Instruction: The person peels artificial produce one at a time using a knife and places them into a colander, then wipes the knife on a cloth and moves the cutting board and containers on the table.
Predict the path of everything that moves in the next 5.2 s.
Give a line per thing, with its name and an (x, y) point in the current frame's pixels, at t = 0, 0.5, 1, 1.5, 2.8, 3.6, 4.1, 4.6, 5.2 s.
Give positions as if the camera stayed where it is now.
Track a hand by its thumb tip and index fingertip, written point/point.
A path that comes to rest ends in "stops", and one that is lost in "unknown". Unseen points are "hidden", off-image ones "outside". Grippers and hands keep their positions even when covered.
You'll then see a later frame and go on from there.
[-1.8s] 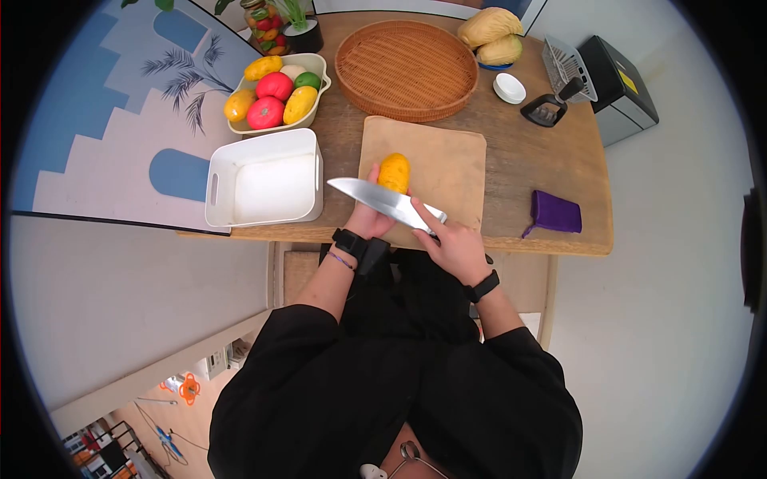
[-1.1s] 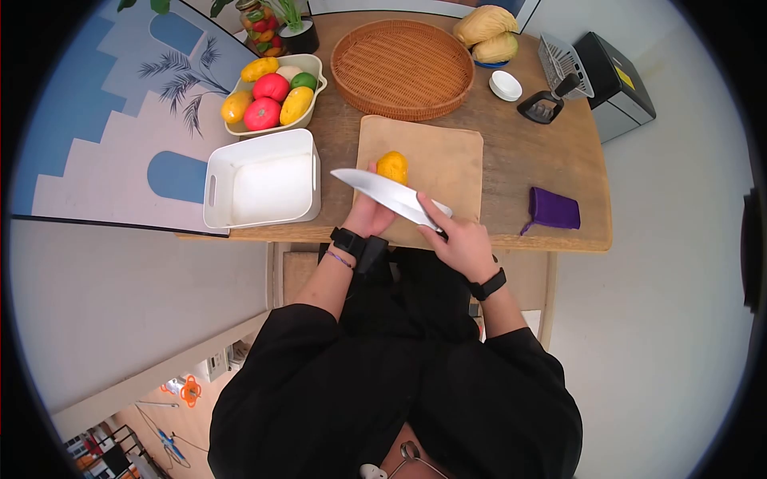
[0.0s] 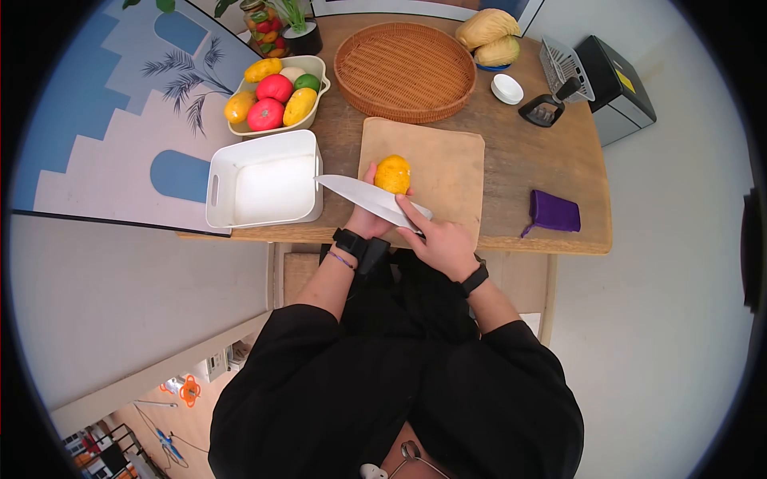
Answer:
yellow artificial mango: (392, 175) (394, 185) (395, 176) (395, 187) (374, 327) (395, 237) (407, 185) (398, 190) (388, 186)
black-handled kitchen knife: (391, 206) (430, 162) (394, 206) (439, 161) (423, 181) (438, 197) (400, 209) (424, 177) (418, 180)
left hand: (367, 164)/(403, 172) (374, 167)/(407, 173) (371, 165)/(403, 171) (374, 167)/(408, 175) (392, 246)/(415, 251) (378, 221)/(405, 222) (379, 174)/(415, 183) (380, 172)/(410, 177) (367, 171)/(398, 176)
right hand: (404, 233)/(400, 197) (436, 188)/(444, 165) (410, 231)/(406, 196) (442, 189)/(452, 161) (428, 220)/(438, 193) (443, 233)/(457, 200) (411, 239)/(417, 200) (434, 208)/(441, 174) (424, 212)/(432, 180)

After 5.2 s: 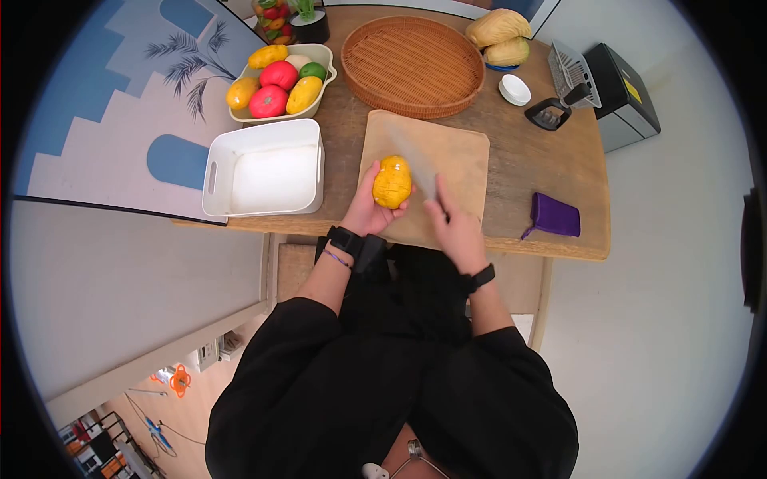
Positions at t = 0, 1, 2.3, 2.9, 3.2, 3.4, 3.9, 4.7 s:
black-handled kitchen knife: (423, 176) (453, 161) (415, 174) (393, 201) (384, 206) (384, 207) (452, 156) (394, 207)
right hand: (427, 209)/(437, 177) (454, 197)/(466, 168) (424, 205)/(436, 170) (405, 231)/(409, 194) (396, 232)/(396, 197) (397, 233)/(397, 198) (453, 190)/(464, 163) (408, 237)/(410, 200)

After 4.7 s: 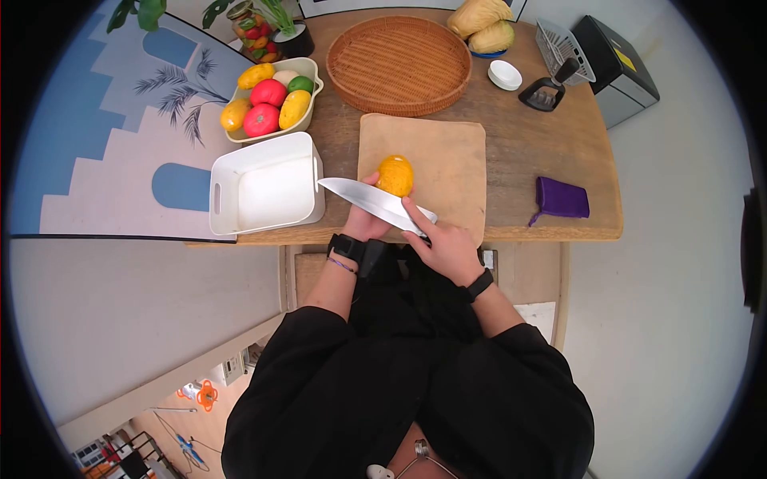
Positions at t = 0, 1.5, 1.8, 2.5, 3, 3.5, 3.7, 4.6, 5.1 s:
yellow artificial mango: (394, 176) (394, 182) (400, 172) (389, 187) (392, 187) (384, 178) (389, 170) (314, 74) (293, 60)
black-handled kitchen knife: (392, 208) (415, 168) (399, 189) (409, 174) (410, 178) (402, 185) (391, 199) (467, 190) (490, 200)
left hand: (376, 174)/(404, 171) (379, 174)/(402, 173) (372, 171)/(399, 171) (371, 169)/(402, 171) (375, 169)/(399, 167) (356, 166)/(392, 166) (361, 166)/(397, 166) (328, 85)/(307, 66) (296, 69)/(296, 65)
right hand: (410, 236)/(407, 200) (426, 202)/(432, 168) (414, 221)/(416, 182) (421, 204)/(426, 169) (429, 206)/(434, 171) (416, 218)/(420, 180) (411, 231)/(411, 189) (470, 227)/(478, 198) (486, 238)/(501, 207)

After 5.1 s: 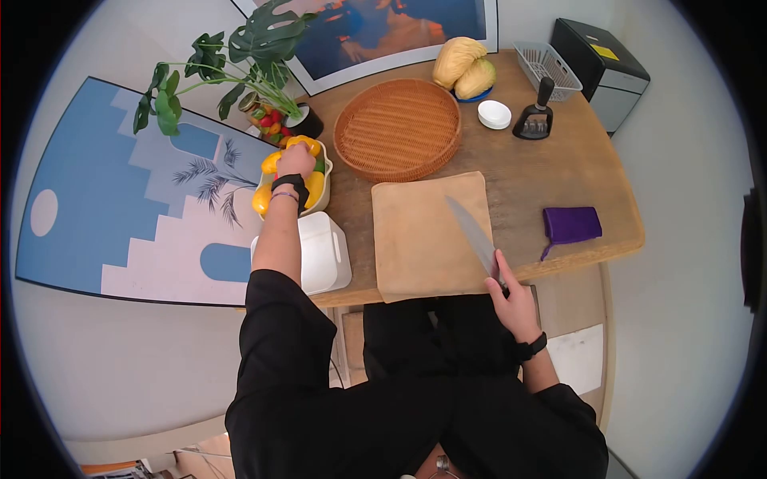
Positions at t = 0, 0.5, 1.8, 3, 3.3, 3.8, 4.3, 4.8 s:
black-handled kitchen knife: (483, 248) (462, 239) (568, 218) (569, 217) (561, 202) (560, 221) stops
left hand: (306, 154)/(307, 149) (458, 252)/(450, 263) (453, 260)/(454, 260) (451, 261)/(453, 260) (451, 261)/(451, 260) (432, 235)/(404, 192) (368, 241)/(419, 215) (380, 281)/(373, 267)
right hand: (489, 283)/(500, 251) (469, 283)/(478, 239) (571, 258)/(586, 242) (575, 249)/(594, 229) (549, 226)/(565, 206) (440, 240)/(424, 213) (383, 286)/(368, 229) (489, 262)/(500, 265)

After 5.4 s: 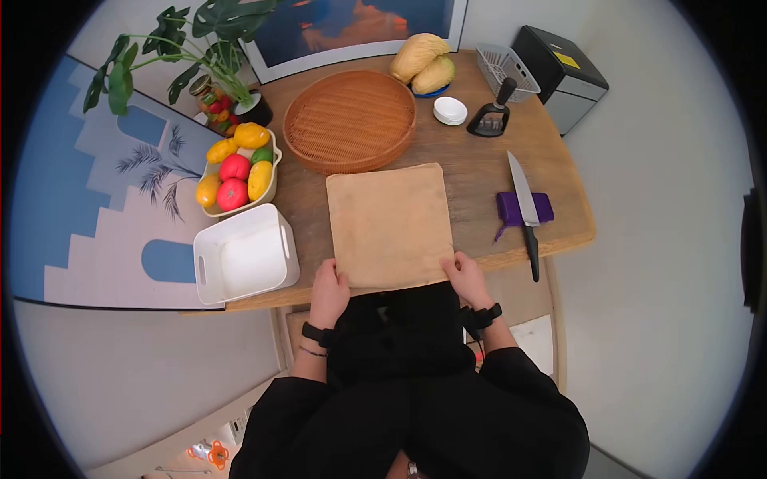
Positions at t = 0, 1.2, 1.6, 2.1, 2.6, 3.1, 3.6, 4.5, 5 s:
black-handled kitchen knife: (527, 210) (527, 210) (540, 211) (555, 206) (525, 172) (561, 189) (567, 206) (566, 215) (574, 278)
tan cutting board: (391, 225) (470, 208) (470, 209) (475, 209) stops
folded purple cloth: (525, 208) (525, 208) (525, 208) (525, 208) (525, 208) (525, 208) (563, 203) (555, 204) (555, 215)
left hand: (344, 272)/(339, 264) (432, 249)/(423, 239) (434, 250)/(423, 237) (439, 247)/(428, 234) (438, 248)/(426, 234) (460, 244)/(451, 223) (543, 229)/(542, 207) stops
right hand: (443, 259)/(452, 268) (522, 239)/(525, 245) (534, 263)/(547, 240) (558, 257)/(566, 232) (543, 204)/(547, 190) (561, 233)/(570, 211) (559, 260)/(565, 238) (570, 253)/(561, 268) (582, 322)/(574, 338)

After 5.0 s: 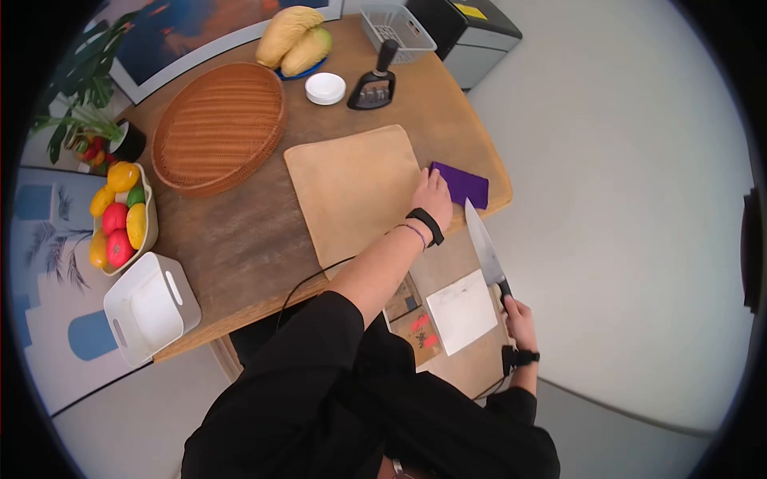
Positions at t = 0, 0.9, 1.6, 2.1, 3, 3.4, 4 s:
black-handled kitchen knife: (489, 260) (411, 124) (399, 129) (385, 97) (377, 95) (356, 107) (356, 107)
left hand: (443, 201)/(440, 179) (329, 229)/(326, 203) (358, 99)/(359, 67) (400, 54)/(391, 42) (375, 155)/(350, 118) (267, 267)/(222, 219) (121, 368)/(129, 345)
right hand: (509, 296)/(503, 313) (425, 156)/(431, 164) (411, 159)/(422, 170) (392, 126)/(404, 137) (385, 154)/(400, 138) (269, 274)/(245, 231) (261, 287)/(259, 274)

